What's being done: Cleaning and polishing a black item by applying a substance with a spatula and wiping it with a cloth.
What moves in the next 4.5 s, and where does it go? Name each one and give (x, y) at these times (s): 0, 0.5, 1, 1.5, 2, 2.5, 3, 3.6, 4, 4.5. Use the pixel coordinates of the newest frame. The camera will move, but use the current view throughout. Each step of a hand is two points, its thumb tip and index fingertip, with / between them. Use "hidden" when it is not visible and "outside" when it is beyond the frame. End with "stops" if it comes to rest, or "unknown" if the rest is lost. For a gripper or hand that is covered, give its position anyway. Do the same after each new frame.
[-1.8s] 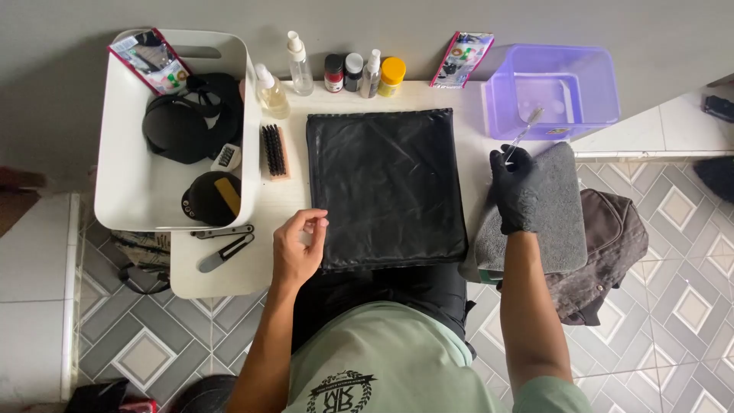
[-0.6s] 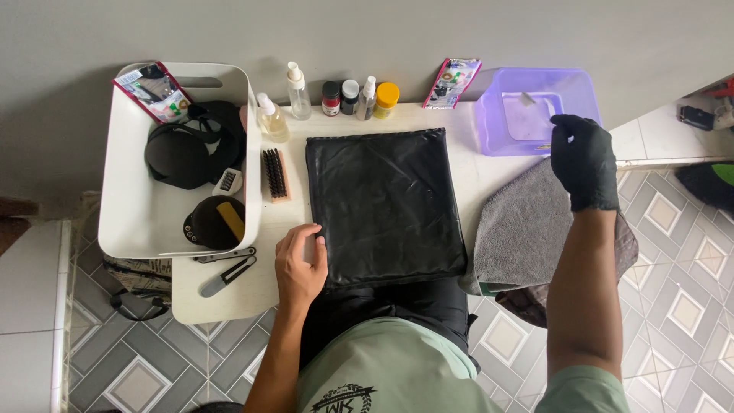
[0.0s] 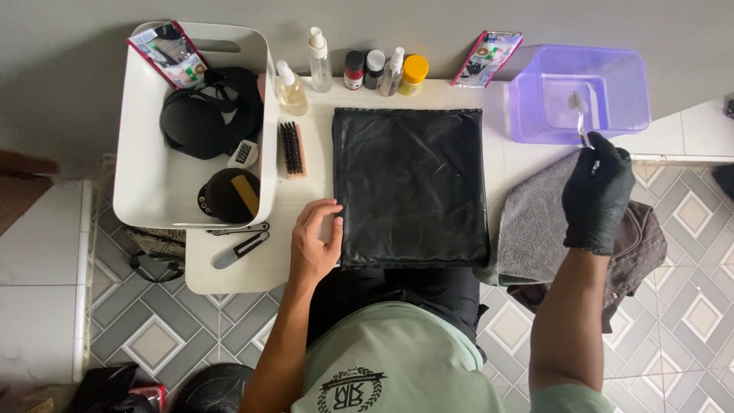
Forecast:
clear-handled toothbrush: (584, 133) (370, 144) (364, 143) (356, 146) (372, 134) (367, 151) (380, 188) (375, 168) (379, 178) (373, 222)
left hand: (338, 217)/(340, 210) (343, 221)/(344, 205) (343, 224)/(344, 205) (343, 224)/(343, 203) (344, 225)/(343, 203) (344, 224)/(344, 204) (344, 223)/(344, 203) (343, 246)/(336, 232) (353, 263)/(342, 242) (347, 252)/(344, 247)
right hand: (592, 149)/(591, 132) (379, 159)/(372, 138) (368, 163)/(364, 144) (367, 162)/(357, 147) (385, 147)/(380, 143) (373, 149)/(369, 147) (404, 179)/(402, 171) (391, 178)/(384, 162) (396, 182)/(392, 172) (391, 224)/(385, 212)

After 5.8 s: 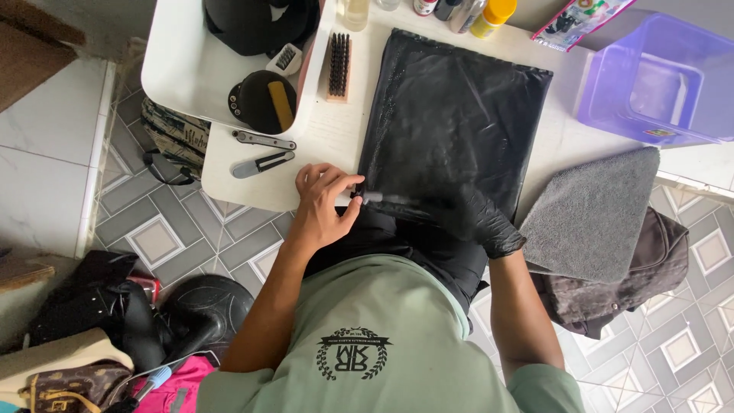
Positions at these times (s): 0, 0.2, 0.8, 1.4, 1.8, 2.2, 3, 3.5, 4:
clear-handled toothbrush: (400, 200) (433, 196) (435, 191) (438, 185) (407, 198) (427, 202) (453, 210) (447, 193) (430, 208)
left hand: (357, 198)/(362, 182) (358, 200)/(363, 183) (366, 193)/(367, 177) (364, 191)/(364, 175) (358, 190)/(362, 177) (355, 188)/(365, 175) (361, 183)/(365, 176) (363, 178)/(367, 166) (363, 178)/(368, 166)
right hand: (420, 201)/(416, 187) (453, 200)/(448, 188) (659, 98)/(653, 97) (465, 187)/(457, 171) (426, 203)/(419, 191) (449, 210)/(443, 200) (474, 217)/(469, 205) (471, 197)/(461, 183) (451, 213)/(441, 201)

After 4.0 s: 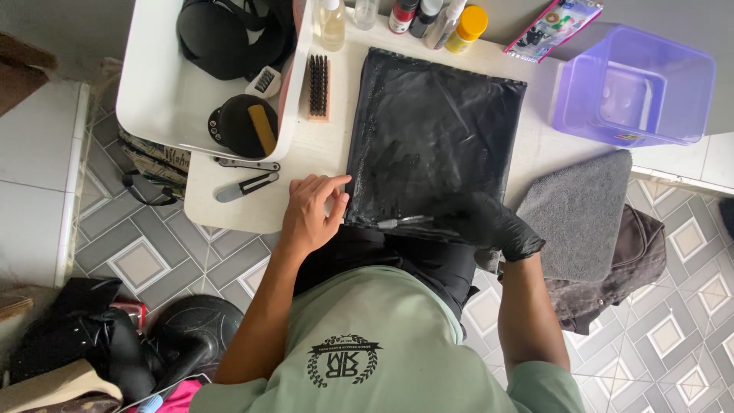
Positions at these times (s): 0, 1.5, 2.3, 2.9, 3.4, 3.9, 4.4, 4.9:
clear-handled toothbrush: (415, 219) (643, 84) (548, 107) (457, 98) (424, 113) (406, 139) (401, 101) (457, 99)
left hand: (346, 194)/(351, 182) (352, 183)/(355, 170) stops
right hand: (436, 224)/(425, 211) (664, 102)/(653, 88) (571, 120)/(561, 104) (472, 120)/(471, 104) (446, 113)/(443, 103) (426, 139)/(423, 138) (417, 111)/(417, 106) (455, 115)/(460, 101)

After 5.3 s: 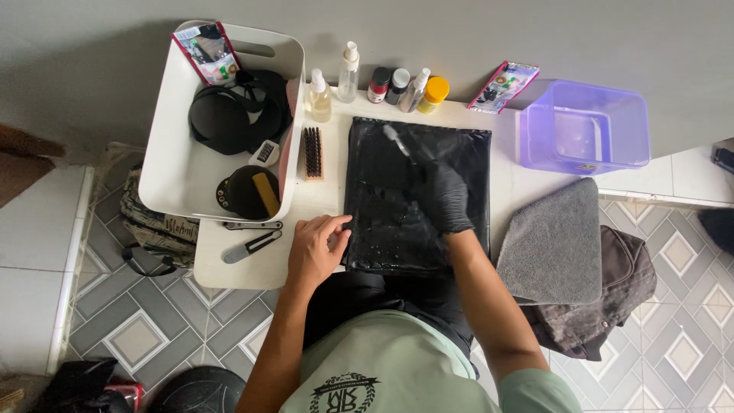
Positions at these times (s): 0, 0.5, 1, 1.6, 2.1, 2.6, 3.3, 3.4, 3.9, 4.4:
clear-handled toothbrush: (405, 151) (405, 178) (439, 173) (442, 177) (429, 219) (451, 158) (439, 192) (468, 168) (427, 256) (460, 228)
right hand: (415, 172)/(412, 162) (421, 193)/(418, 183) (454, 188)/(453, 183) (457, 196)/(456, 190) (443, 223)/(439, 206) (461, 174)/(461, 164) (448, 203)/(444, 194) (474, 184)/(473, 172) (438, 263)/(431, 250) (479, 245)/(474, 235)

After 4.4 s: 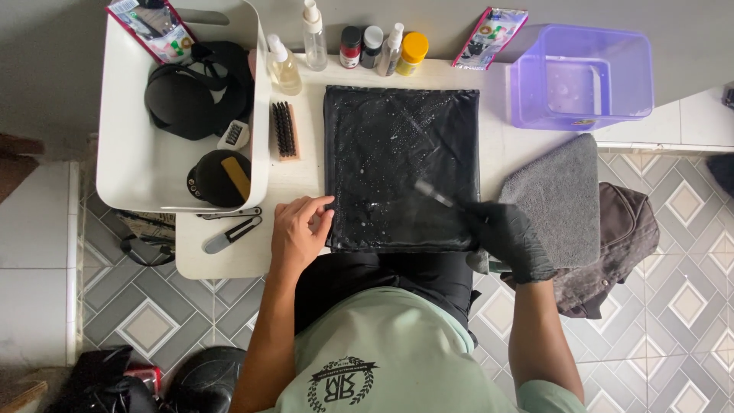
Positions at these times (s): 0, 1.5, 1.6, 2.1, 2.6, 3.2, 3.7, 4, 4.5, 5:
clear-handled toothbrush: (446, 201) (516, 55) stops
gray microfiber cloth: (555, 203) (555, 203) (555, 203) (555, 203) (555, 203) (551, 230) (421, 209) (420, 203) (418, 204) (407, 199)
left hand: (331, 212)/(332, 201) (330, 215)/(332, 203) (331, 216)/(332, 203) (330, 217)/(332, 204) (332, 216)/(334, 203) (330, 214)/(333, 204) (315, 216)/(321, 204) (372, 231)/(377, 215) (397, 219)/(378, 177) (391, 221)/(379, 180)
right hand: (467, 217)/(462, 206) (487, 60)/(493, 59) (488, 62)/(493, 60) (493, 64)/(495, 65) (478, 136)/(540, 105) (596, 243)/(583, 246) (447, 217)/(451, 181) (457, 216)/(465, 185) (457, 212)/(470, 188) (473, 209)/(480, 208)

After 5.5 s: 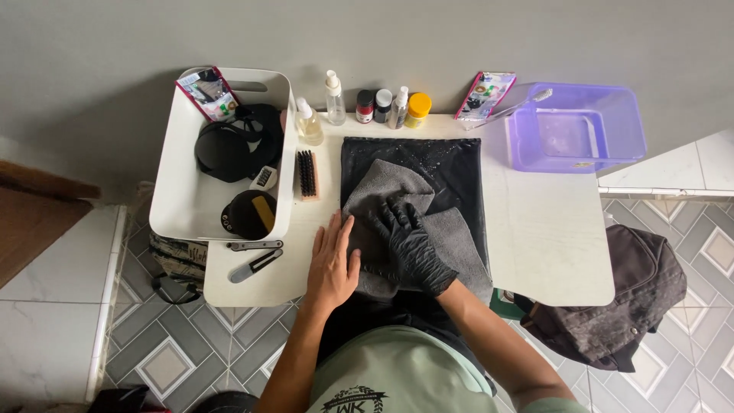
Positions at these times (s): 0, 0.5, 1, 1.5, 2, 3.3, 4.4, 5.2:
gray microfiber cloth: (411, 232) (412, 237) (438, 225) (422, 213) (445, 239) (420, 220) (469, 222) (454, 213)
left hand: (357, 251)/(352, 216) (362, 249)/(345, 210) (379, 256)/(348, 213) (378, 255)/(347, 214) (369, 257)/(346, 222) (364, 231)/(357, 203) (374, 189)/(376, 166) (387, 178)/(380, 144)
right hand: (385, 254)/(371, 224) (371, 251)/(354, 246) (436, 209)/(436, 182) (357, 204)/(359, 163) (434, 220)/(434, 188) (373, 188)/(376, 158) (498, 149)/(496, 134) (410, 160)/(418, 137)

